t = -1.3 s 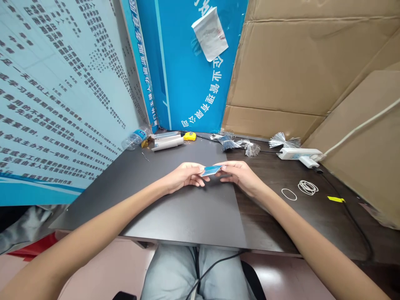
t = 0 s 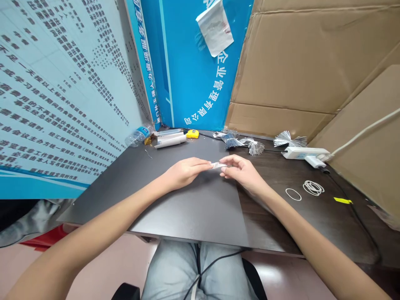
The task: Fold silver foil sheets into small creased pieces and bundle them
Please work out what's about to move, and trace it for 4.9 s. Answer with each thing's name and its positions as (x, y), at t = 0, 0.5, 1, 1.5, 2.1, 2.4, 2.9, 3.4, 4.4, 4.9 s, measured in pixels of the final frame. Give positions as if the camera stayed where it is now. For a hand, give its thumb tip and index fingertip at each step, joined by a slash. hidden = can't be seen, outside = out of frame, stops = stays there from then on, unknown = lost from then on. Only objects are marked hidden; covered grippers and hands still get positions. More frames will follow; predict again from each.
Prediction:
small folded silver foil sheet: (217, 166) (206, 175) (207, 176) (207, 175) (209, 176) (208, 177) (208, 176) (206, 177) (210, 171) (220, 156)
left hand: (204, 173)/(214, 171) (200, 185)/(199, 167) (199, 186)/(204, 167) (197, 179)/(200, 181) (195, 180)/(208, 180) (202, 184)/(209, 180) (199, 180)/(204, 172) (200, 183)/(200, 172) (209, 182)/(200, 174) (213, 162)/(210, 160)
right hand: (220, 169)/(220, 163) (222, 178)/(218, 181) (222, 180)/(216, 181) (223, 180)/(219, 179) (223, 181)/(218, 183) (223, 179)/(219, 181) (222, 176)/(221, 181) (220, 174)/(219, 179) (221, 173)/(222, 175) (232, 157)/(233, 152)

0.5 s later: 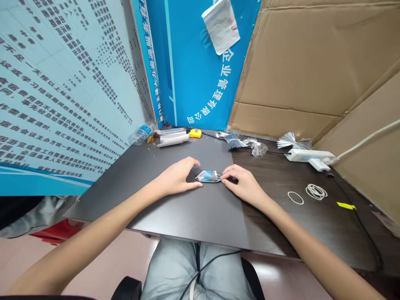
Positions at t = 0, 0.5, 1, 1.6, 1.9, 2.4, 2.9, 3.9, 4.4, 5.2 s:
small folded silver foil sheet: (209, 176) (209, 176) (210, 175) (212, 177) (210, 177) (211, 177) (208, 177) (213, 172) (223, 157) (216, 174)
left hand: (202, 185)/(202, 168) (202, 186)/(207, 168) (200, 180)/(202, 181) (197, 180)/(210, 180) (204, 184)/(212, 180) (201, 181)/(207, 172) (203, 183)/(203, 172) (211, 183)/(203, 174) (216, 163)/(213, 160) (211, 175)/(210, 175)
right hand: (224, 179)/(220, 182) (225, 181)/(219, 182) (225, 181)/(221, 180) (225, 182)/(220, 184) (225, 180)/(221, 182) (224, 176)/(224, 182) (222, 175)/(222, 179) (224, 174)/(225, 176) (235, 159)/(237, 153) (226, 176)/(223, 178)

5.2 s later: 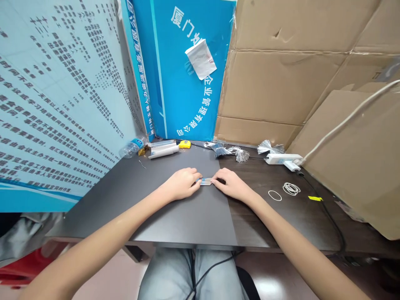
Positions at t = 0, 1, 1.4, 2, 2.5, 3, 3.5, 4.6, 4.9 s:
small folded silver foil sheet: (205, 181) (204, 178) (208, 174) (257, 151) (259, 148) (255, 153) (261, 152) (221, 164) (219, 166)
bundle of folded silver foil pieces: (220, 150) (220, 150) (220, 150) (220, 150) (220, 150) (220, 150) (220, 152) (205, 164) (203, 165)
bundle of folded silver foil pieces: (240, 154) (240, 154) (240, 154) (243, 154) (234, 156) (217, 162) (243, 154) stops
left hand: (200, 182)/(200, 182) (202, 175)/(203, 175) (204, 172)/(209, 169) (238, 156)/(244, 154) (230, 158)/(227, 157) (216, 162)/(210, 164) (241, 142)/(232, 136) (205, 170)/(204, 165) (199, 170)/(203, 163)
right hand: (214, 181)/(211, 184) (213, 177)/(210, 177) (219, 174)/(212, 175) (270, 153)/(269, 154) (268, 150)/(273, 151) (261, 152)/(266, 155) (269, 154)/(274, 157) (226, 167)/(226, 167) (225, 167)/(224, 167)

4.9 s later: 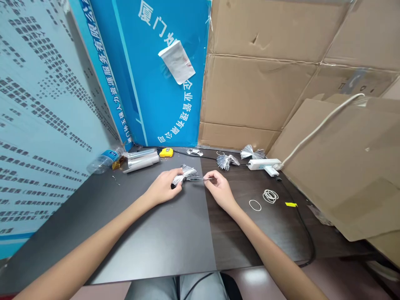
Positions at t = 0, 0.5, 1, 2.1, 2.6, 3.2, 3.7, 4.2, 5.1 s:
small folded silver foil sheet: (199, 179) (196, 180) (203, 191) (186, 176) (184, 178) (181, 180) (185, 177) stops
bundle of folded silver foil pieces: (186, 175) (184, 174) (185, 181) (186, 182) (185, 183) (185, 183) (185, 182) (186, 182) (189, 183)
left hand: (179, 183)/(183, 175) (177, 182)/(181, 175) (177, 184)/(182, 183) (181, 182)/(179, 185) (179, 184)/(179, 184) (176, 182)/(180, 177) (178, 179)/(182, 179) (179, 181)/(183, 180) (179, 182)/(186, 180)
right hand: (205, 181)/(205, 180) (203, 180)/(200, 177) (211, 180)/(206, 181) (194, 178)/(188, 174) (195, 181)/(189, 183) (188, 190)/(186, 190) (189, 182)/(191, 185) (184, 184)/(192, 186) (185, 182)/(188, 176)

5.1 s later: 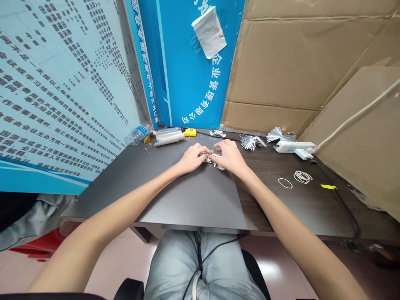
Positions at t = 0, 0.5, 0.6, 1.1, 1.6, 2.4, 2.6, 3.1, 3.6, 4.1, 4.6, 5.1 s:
left hand: (205, 155)/(211, 155) (206, 156)/(205, 157) (206, 155)/(205, 157) (207, 154)/(206, 156) (207, 152)/(206, 155) (208, 160)/(211, 155) (207, 157)/(210, 156) (207, 156)/(206, 157) (207, 154)/(205, 156) (207, 152)/(205, 151) (208, 153)/(207, 157) (205, 145)/(200, 136)

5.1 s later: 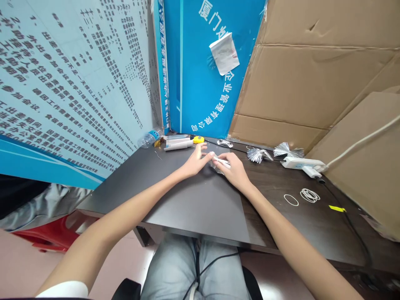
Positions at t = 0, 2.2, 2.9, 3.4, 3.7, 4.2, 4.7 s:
bundle of folded silver foil pieces: (218, 163) (213, 167) (211, 166) (207, 165) (210, 161) (208, 163) (210, 161)
left hand: (212, 154)/(208, 144) (207, 147)/(212, 150) (211, 176)/(215, 161) (195, 143)/(202, 147) (206, 141)/(213, 139) (211, 158)/(211, 148) (213, 155)/(215, 159)
right hand: (215, 162)/(217, 160) (228, 151)/(230, 150) (208, 173)/(212, 159) (212, 175)/(212, 159) (207, 172)/(212, 157) stops

